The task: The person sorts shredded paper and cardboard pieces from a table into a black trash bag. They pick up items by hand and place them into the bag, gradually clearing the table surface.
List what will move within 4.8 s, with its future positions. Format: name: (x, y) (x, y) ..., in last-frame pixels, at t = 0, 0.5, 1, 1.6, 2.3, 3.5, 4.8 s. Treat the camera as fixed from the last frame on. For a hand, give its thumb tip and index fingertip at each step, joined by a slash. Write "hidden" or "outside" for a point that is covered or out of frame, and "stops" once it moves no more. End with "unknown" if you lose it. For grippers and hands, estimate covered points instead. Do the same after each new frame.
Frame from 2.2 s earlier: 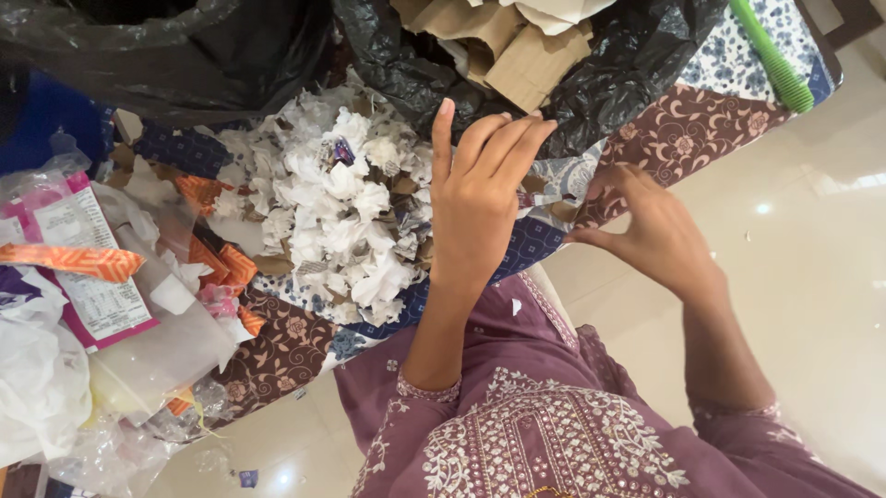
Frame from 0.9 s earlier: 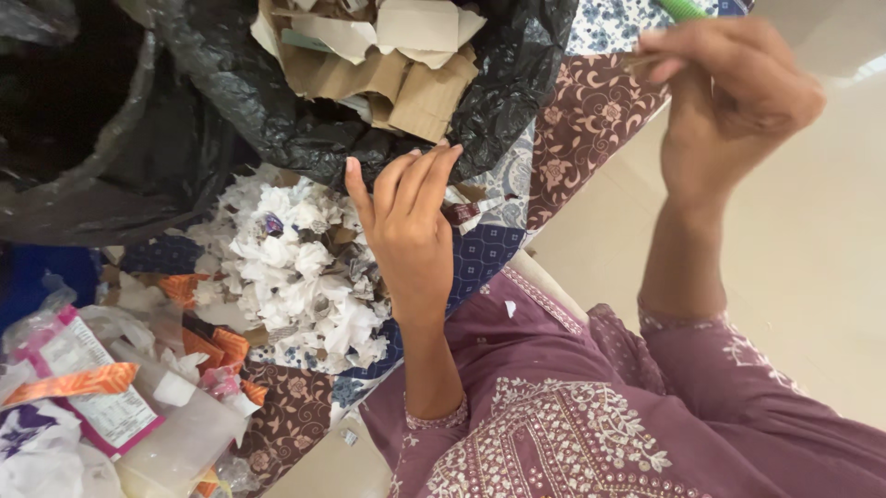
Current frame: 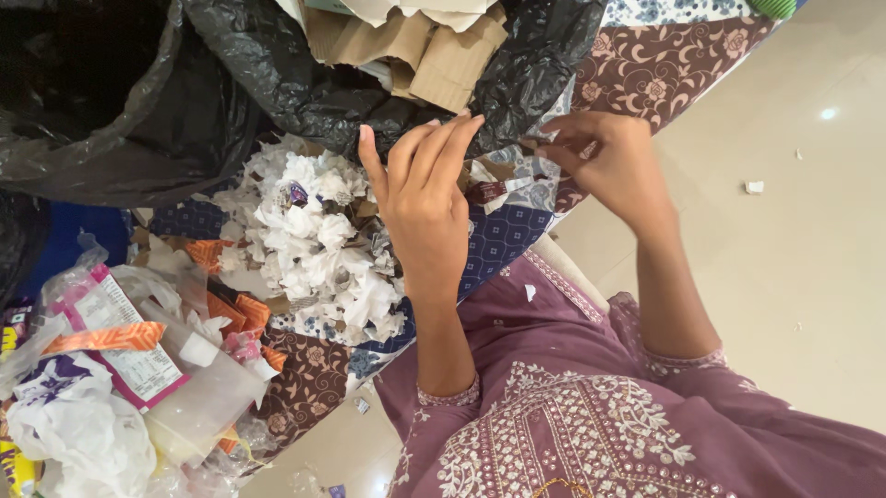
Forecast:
green bin with black liner and cardboard: (404, 58) (404, 58) (404, 58) (404, 58) (404, 58) (434, 29) (420, 3)
bunch of small cardboard scraps: (534, 144) (522, 152) (512, 159) (503, 165) (554, 59) (435, 56) hidden
left hand: (447, 167)/(469, 116) (450, 172)/(471, 118) (447, 172)/(467, 117) (445, 171)/(464, 117) (444, 172)/(466, 117) (443, 171)/(456, 122) (350, 341)/(336, 357)
right hand: (547, 150)/(545, 128) (502, 175)/(500, 167) (501, 159)/(515, 144) (515, 152)/(519, 144) (567, 68)/(576, 45) (553, 102)/(528, 79) outside

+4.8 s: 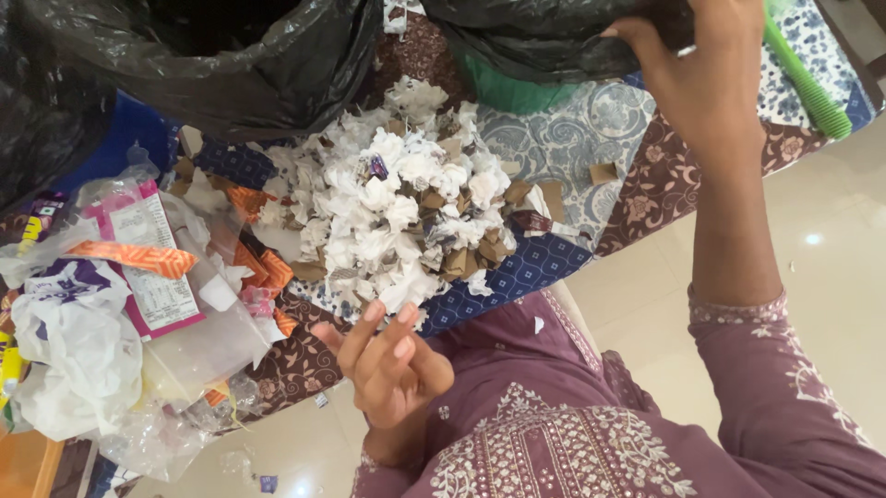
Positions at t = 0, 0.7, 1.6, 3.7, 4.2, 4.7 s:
green bin with black liner and cardboard: (568, 41) (562, 18) outside (516, 6) stops
bin lined with black trash bag: (221, 55) (221, 55) (221, 55) (221, 55) (221, 55) (251, 69)
left hand: (402, 332)/(401, 344) (411, 319)/(374, 301) (413, 294)/(356, 251) (336, 319)/(283, 291) (331, 313)/(283, 282) (151, 214)/(74, 204)
right hand: (633, 34)/outside (599, 79)/outside (616, 41)/(633, 17) outside/(372, 24) unknown

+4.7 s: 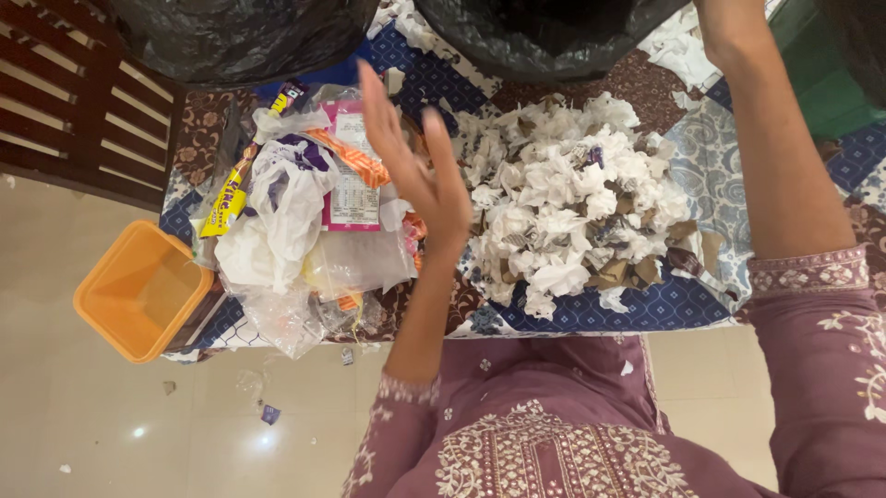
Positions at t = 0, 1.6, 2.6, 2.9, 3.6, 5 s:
bin lined with black trash bag: (547, 30) (524, 47) (498, 51) (518, 53) (501, 34) (491, 57)
small crumpled white paper wad: hidden (664, 183) (547, 52) (519, 21) stops
flat brown cardboard piece: (712, 250) (712, 250) (712, 250) (712, 250) (712, 250) (787, 216)
left hand: (434, 124)/(376, 87) (471, 75)/(425, 32) (471, 78)/(424, 38) (481, 79)/(433, 46) (469, 74)/(420, 45) (463, 87)/(410, 66)
right hand: outside (666, 181)/(681, 147) unknown

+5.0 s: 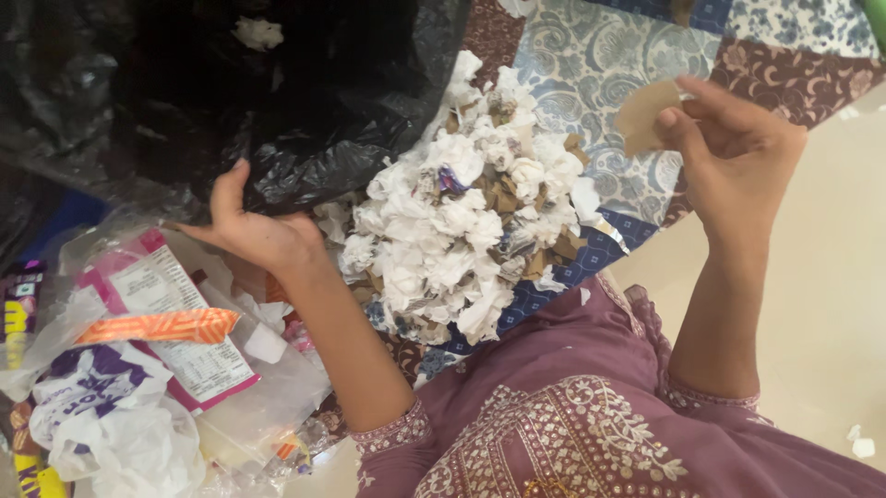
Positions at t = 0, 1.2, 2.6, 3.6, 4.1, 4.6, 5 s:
bin lined with black trash bag: (256, 97) (277, 80) (246, 79) (292, 89) (266, 102) (290, 107) (286, 102)
flat brown cardboard piece: (647, 116) (277, 22) stops
small folded cardboard scrap: hidden hidden (665, 94) (389, 39) (189, 84) stops
left hand: (239, 175)/(163, 180) (245, 170)/(178, 166) (240, 166)/(172, 159) (243, 165)/(172, 163) (240, 165)/(168, 157) (242, 168)/(169, 164) (239, 163)/(169, 156)
right hand: (667, 114)/(683, 77) (298, 60)/(297, 39) (676, 95)/(665, 83) (427, 59)/(412, 49) unknown

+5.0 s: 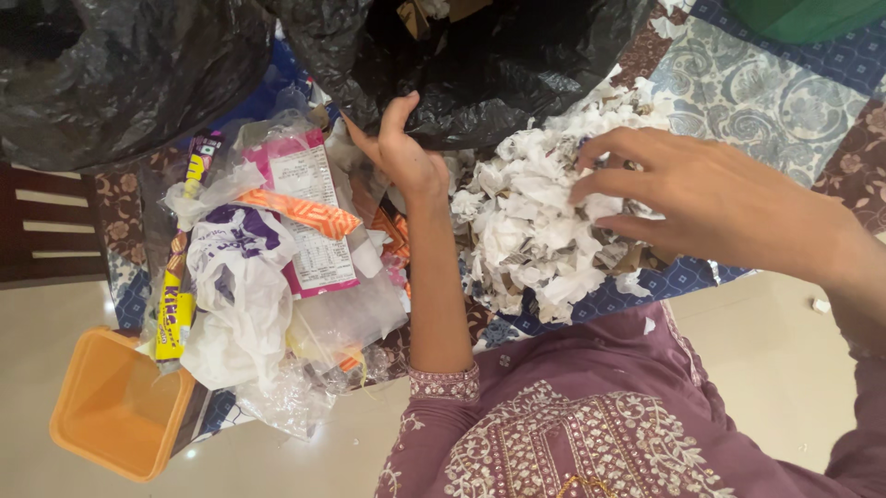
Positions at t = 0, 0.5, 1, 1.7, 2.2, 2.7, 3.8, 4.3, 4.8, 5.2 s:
bin lined with black trash bag: (464, 61) (475, 62) (500, 10) outside (488, 5) (493, 6) outside (472, 20) (456, 38) (460, 37)
crumpled white paper piece: hidden hidden hidden outside (426, 9) stops
left hand: (409, 101)/(350, 80) (412, 101)/(352, 84) (412, 91)/(355, 68) (416, 94)/(351, 61) (414, 97)/(353, 63) (412, 103)/(349, 65) (414, 104)/(351, 64) (411, 111)/(346, 90) (405, 117)/(348, 86) (405, 118)/(346, 93)
right hand: (607, 230)/(575, 190) (631, 197)/(602, 174) (684, 107)/(638, 115) outside outside (510, 61)/(443, 37) (460, 35)/outside (649, 99)/(602, 66) (717, 168)/(713, 107) (686, 190)/(694, 141)

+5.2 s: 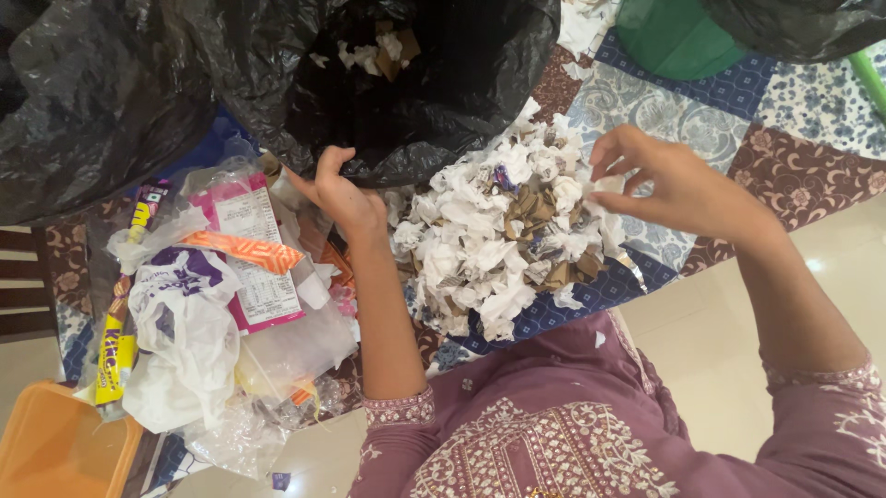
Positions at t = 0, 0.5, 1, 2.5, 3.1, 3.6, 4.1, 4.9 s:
bin lined with black trash bag: (390, 80) (391, 92) (389, 95) (408, 51) (404, 61) (404, 68) (403, 68) (403, 46)
torn white paper scrap: (604, 187) (649, 191) (635, 224) hidden (382, 50) (382, 50) (382, 50) hidden
crumpled white paper scrap: hidden hidden hidden hidden hidden hidden (498, 136) (377, 30)
left hand: (344, 154)/(288, 133) (351, 156)/(294, 135) (348, 159)/(297, 137) (347, 147)/(283, 115) stops
right hand: (593, 203)/(596, 161) (663, 193)/(645, 184) (628, 236)/(630, 218) (403, 43)/(388, 38) (448, 72)/(396, 75) (503, 199)/(467, 158) (526, 166)/(500, 146) (400, 47)/(382, 45)

